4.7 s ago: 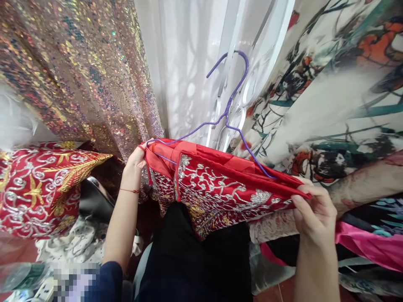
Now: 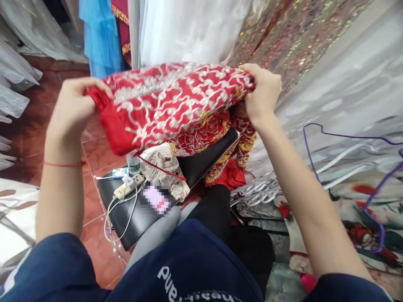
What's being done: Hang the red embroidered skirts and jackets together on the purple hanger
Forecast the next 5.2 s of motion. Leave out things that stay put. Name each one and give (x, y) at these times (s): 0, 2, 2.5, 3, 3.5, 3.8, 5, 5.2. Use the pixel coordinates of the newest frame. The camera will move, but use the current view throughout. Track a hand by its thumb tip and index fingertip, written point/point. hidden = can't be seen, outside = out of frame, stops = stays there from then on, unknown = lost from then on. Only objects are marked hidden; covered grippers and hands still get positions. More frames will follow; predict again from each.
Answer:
red embroidered skirt: (173, 105) (173, 118) (204, 88) (227, 144) (274, 165) (283, 153) (310, 189) (324, 194)
purple wire hanger: (359, 172) (359, 172) (359, 172) (359, 172) (359, 172) (359, 172) (359, 172) (387, 143)
left hand: (109, 101)/(114, 102) (140, 129)/(128, 128) (183, 121)/(186, 119) (210, 122)/(204, 134) (276, 147)/(264, 156) (304, 119)/(284, 129) (310, 139)/(300, 145) (329, 146)/(311, 155)

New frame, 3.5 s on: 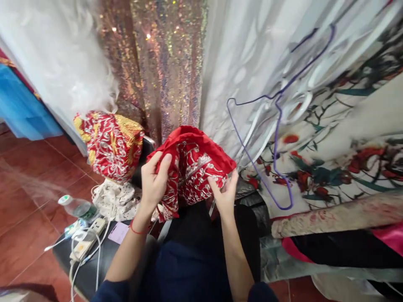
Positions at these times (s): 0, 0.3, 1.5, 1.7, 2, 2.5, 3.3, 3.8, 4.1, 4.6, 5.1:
red embroidered skirt: (189, 168) (197, 151) (238, 171) (246, 172) (256, 175) (255, 168) (239, 175) (240, 176) (235, 168) (237, 161) (233, 156)
purple wire hanger: (269, 117) (269, 117) (269, 117) (269, 107) (267, 103) (260, 104) (269, 106) (272, 105) (269, 105) (272, 106) (277, 103)
left hand: (168, 156)/(169, 166) (188, 117)/(184, 129) (223, 124)/(221, 131) (239, 124)/(233, 136) (237, 132)/(235, 135) (227, 139)/(227, 141) (192, 154)/(185, 154) (204, 148)/(200, 151) (190, 116)/(188, 120) (187, 101)/(185, 107) (182, 98)/(179, 104)
right hand: (207, 179)/(223, 162) (219, 158)/(215, 153) (282, 205)/(274, 209) (308, 214)/(291, 215) (346, 211)/(321, 204) (331, 147)/(315, 146) (285, 147)/(285, 157) (289, 149)/(289, 156) (285, 150)/(287, 157) (285, 154)/(288, 159) (286, 156)/(294, 164)

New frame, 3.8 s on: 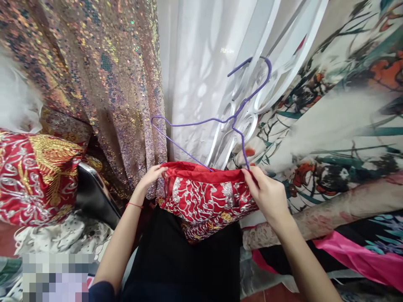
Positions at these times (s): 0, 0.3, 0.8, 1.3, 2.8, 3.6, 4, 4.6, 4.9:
red embroidered skirt: (205, 200) (198, 193) (197, 188) (191, 185) (210, 195) (205, 188) (208, 188) (202, 183) (201, 183)
left hand: (169, 168)/(165, 170) (150, 134)/(149, 139) (143, 120)/(141, 126) (134, 117)/(129, 125) (161, 142)/(163, 139) (159, 137)/(159, 138) (158, 134)/(157, 135) (153, 139)/(153, 140) (150, 137)/(151, 138)
right hand: (244, 172)/(246, 178) (241, 174)/(244, 179) (241, 178)/(244, 182) (242, 180)/(248, 189) (208, 179)/(212, 183) (300, 187)/(286, 177) (310, 174)/(302, 172) (268, 156)/(258, 150) (255, 185)/(246, 168)

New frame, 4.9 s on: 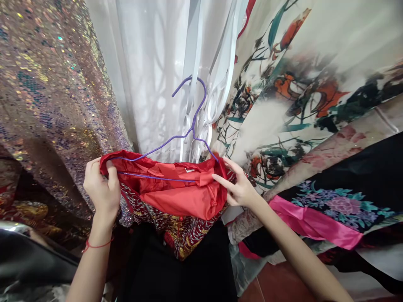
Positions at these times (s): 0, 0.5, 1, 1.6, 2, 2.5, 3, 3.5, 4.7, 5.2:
red embroidered skirt: (175, 201) (178, 205) (172, 198) (189, 190) (184, 202) (179, 209) (179, 212) (189, 196) (192, 189) (189, 192)
purple wire hanger: (189, 140) (190, 140) (189, 136) (196, 135) (191, 135) (194, 140) stops
left hand: (109, 164)/(111, 163) (111, 166)/(115, 166) (74, 158)/(75, 169) (157, 147)/(158, 160) (138, 148)/(136, 156) (141, 170)/(141, 163) (155, 165)/(140, 164) (148, 168)/(142, 166) (152, 158)/(155, 156) (154, 159)/(157, 158)
right hand: (224, 188)/(212, 176) (206, 170)/(205, 168) (195, 150)/(198, 155) (203, 155)/(206, 157) (170, 171)/(172, 154) (160, 151)/(154, 150) (167, 176)/(160, 173) (160, 205)/(160, 205) (150, 205)/(149, 205) unknown

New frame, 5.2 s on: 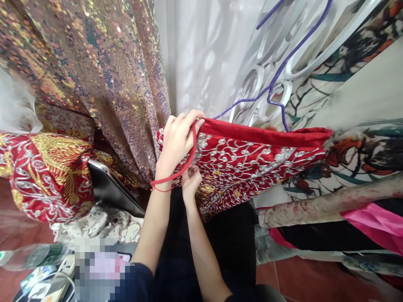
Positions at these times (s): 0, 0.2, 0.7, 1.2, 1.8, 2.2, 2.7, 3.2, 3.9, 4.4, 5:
red embroidered skirt: (239, 164) (239, 163) (243, 161) (243, 162) (247, 161) (252, 163) (242, 162) (241, 161) (238, 163) (240, 164) (242, 166)
left hand: (204, 121)/(204, 122) (206, 122)/(205, 123) (206, 123)/(206, 123) (207, 124)/(207, 124) (208, 125)/(209, 125) (209, 125)/(210, 126) (182, 183)/(180, 178) (185, 181)/(187, 184) (182, 173)/(185, 172) (179, 172)/(182, 175) (189, 166)/(192, 167)

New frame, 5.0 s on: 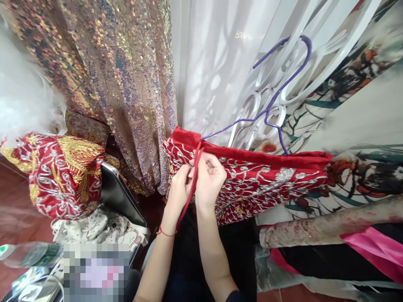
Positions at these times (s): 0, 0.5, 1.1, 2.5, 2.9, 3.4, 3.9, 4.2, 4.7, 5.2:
left hand: (192, 174)/(195, 176) (195, 191)/(198, 186) (194, 196)/(195, 192) (186, 185)/(178, 182) (180, 185)/(169, 191) (171, 185)/(162, 180) (185, 175)/(187, 182) (155, 145)/(158, 146) (195, 155)/(194, 158) (187, 137)/(188, 140)
right hand: (197, 154)/(194, 157) (201, 174)/(197, 178) (198, 195)/(193, 192) (198, 191)/(194, 189) (201, 193)/(196, 193) (203, 190)/(198, 189) (199, 183)/(194, 186) (237, 165)/(227, 167) (198, 156)/(195, 155) (218, 142)/(209, 144)

